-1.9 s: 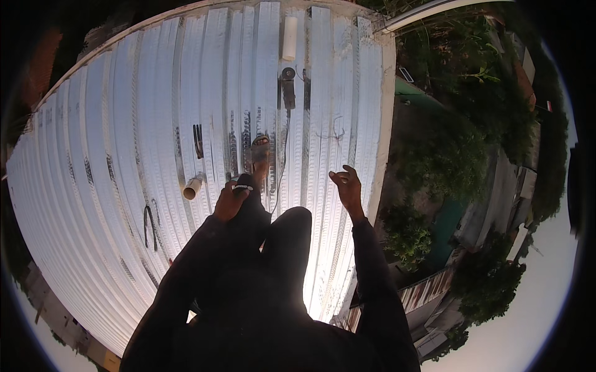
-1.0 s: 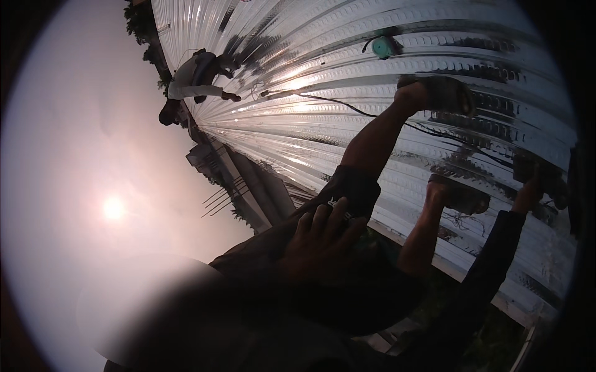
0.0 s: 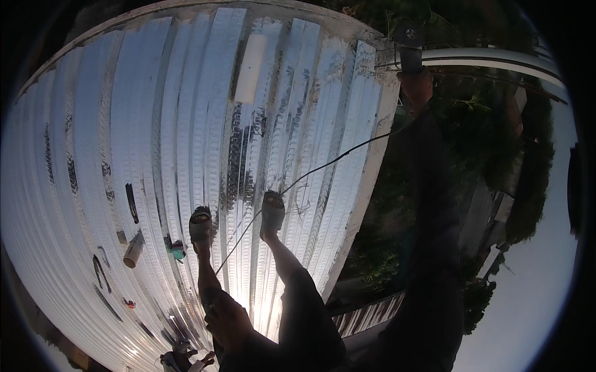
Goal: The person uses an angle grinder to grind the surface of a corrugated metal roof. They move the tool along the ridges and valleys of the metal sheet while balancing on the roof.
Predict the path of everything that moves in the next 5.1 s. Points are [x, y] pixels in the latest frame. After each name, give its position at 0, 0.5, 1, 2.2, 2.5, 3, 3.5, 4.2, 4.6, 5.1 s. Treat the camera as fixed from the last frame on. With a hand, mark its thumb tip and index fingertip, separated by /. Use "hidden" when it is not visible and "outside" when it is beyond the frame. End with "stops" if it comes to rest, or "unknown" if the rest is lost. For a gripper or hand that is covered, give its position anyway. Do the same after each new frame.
black corded angle grinder: [411, 58] [362, 156] [349, 205] [365, 121] [355, 104] [355, 105] [348, 100] [341, 95] stops
left hand: [233, 300]/[218, 295] [237, 298]/[219, 287] [169, 234]/[161, 218] [355, 155]/[348, 149] [344, 133]/[341, 134] [345, 134]/[343, 117] [336, 130]/[334, 112] [294, 116]/[294, 107] stops
right hand: [401, 71]/[413, 70] [355, 171]/[363, 165] [336, 217]/[343, 212] [361, 123]/[359, 126] [356, 107]/[346, 106] [351, 104]/[348, 107] [342, 101]/[339, 103] [336, 96]/[335, 98] stops

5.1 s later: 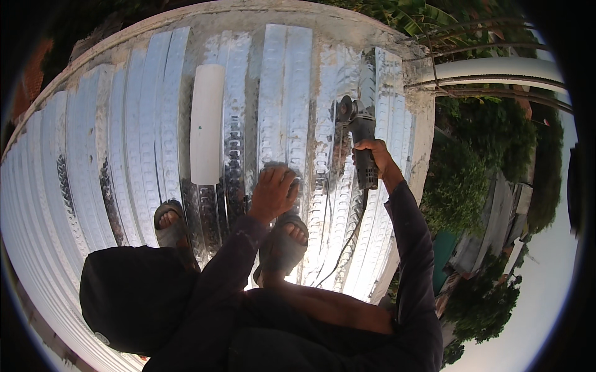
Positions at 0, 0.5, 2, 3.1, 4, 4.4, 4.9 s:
right hand: [358, 145]/[355, 147] [358, 144]/[356, 147] [358, 144]/[355, 146] [358, 146]/[356, 149] [357, 151]/[355, 154] [356, 154]/[354, 156] [356, 157]/[354, 159]

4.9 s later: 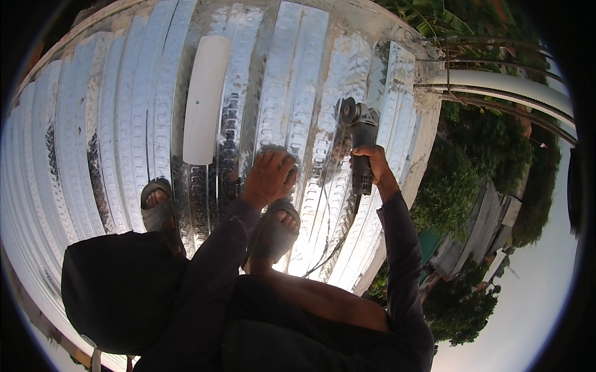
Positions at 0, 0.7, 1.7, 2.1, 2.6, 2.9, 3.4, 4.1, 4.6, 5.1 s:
black corded angle grinder: [363, 144] [387, 140] [369, 139] [364, 147] [360, 167] [366, 158] [329, 139] [322, 133] stops
left hand: [294, 172]/[293, 162] [291, 174]/[292, 160] [290, 177]/[291, 162] [291, 158]/[291, 148] [205, 6]/outside [192, 14]/[172, 12] [193, 21]/[171, 16] stops
right hand: [356, 149]/[354, 151] [381, 146]/[375, 146] [364, 140]/[359, 142] [362, 146]/[351, 148] [362, 161]/[347, 161] [370, 152]/[353, 151] [334, 132]/[321, 131] [327, 127]/[316, 126] stops

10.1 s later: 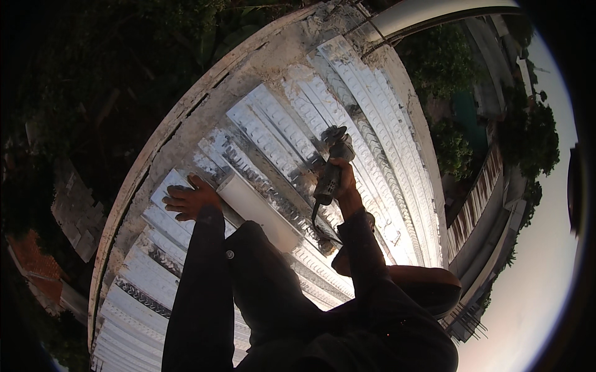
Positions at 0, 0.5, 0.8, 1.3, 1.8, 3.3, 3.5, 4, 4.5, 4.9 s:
black corded angle grinder: [333, 165] [371, 159] [366, 165] [360, 162] [354, 163] stops
right hand: [333, 159]/[326, 164] [370, 157]/[360, 158] [364, 165]/[355, 166] [357, 167]/[351, 169] [352, 169]/[348, 171] stops

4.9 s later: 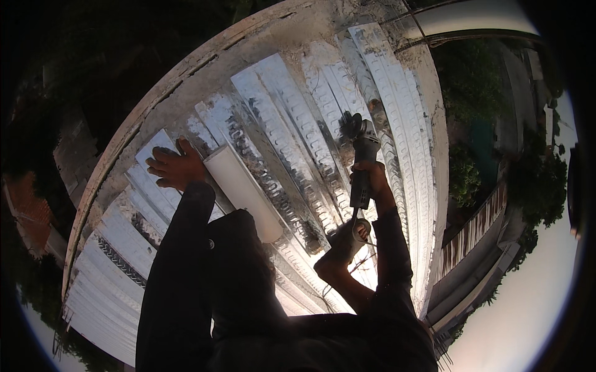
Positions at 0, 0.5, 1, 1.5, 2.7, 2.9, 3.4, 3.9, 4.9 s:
black corded angle grinder: [363, 158] [362, 156] [363, 154] [363, 153] [364, 153] [362, 156] [361, 158] [360, 158] [433, 161]
right hand: [358, 164]/[355, 167] [357, 162]/[352, 165] [356, 161]/[354, 162] [357, 160]/[354, 161] [358, 157]/[355, 160] [356, 163]/[353, 164] [355, 163]/[352, 164] [354, 163]/[352, 165] [431, 177]/[423, 166]

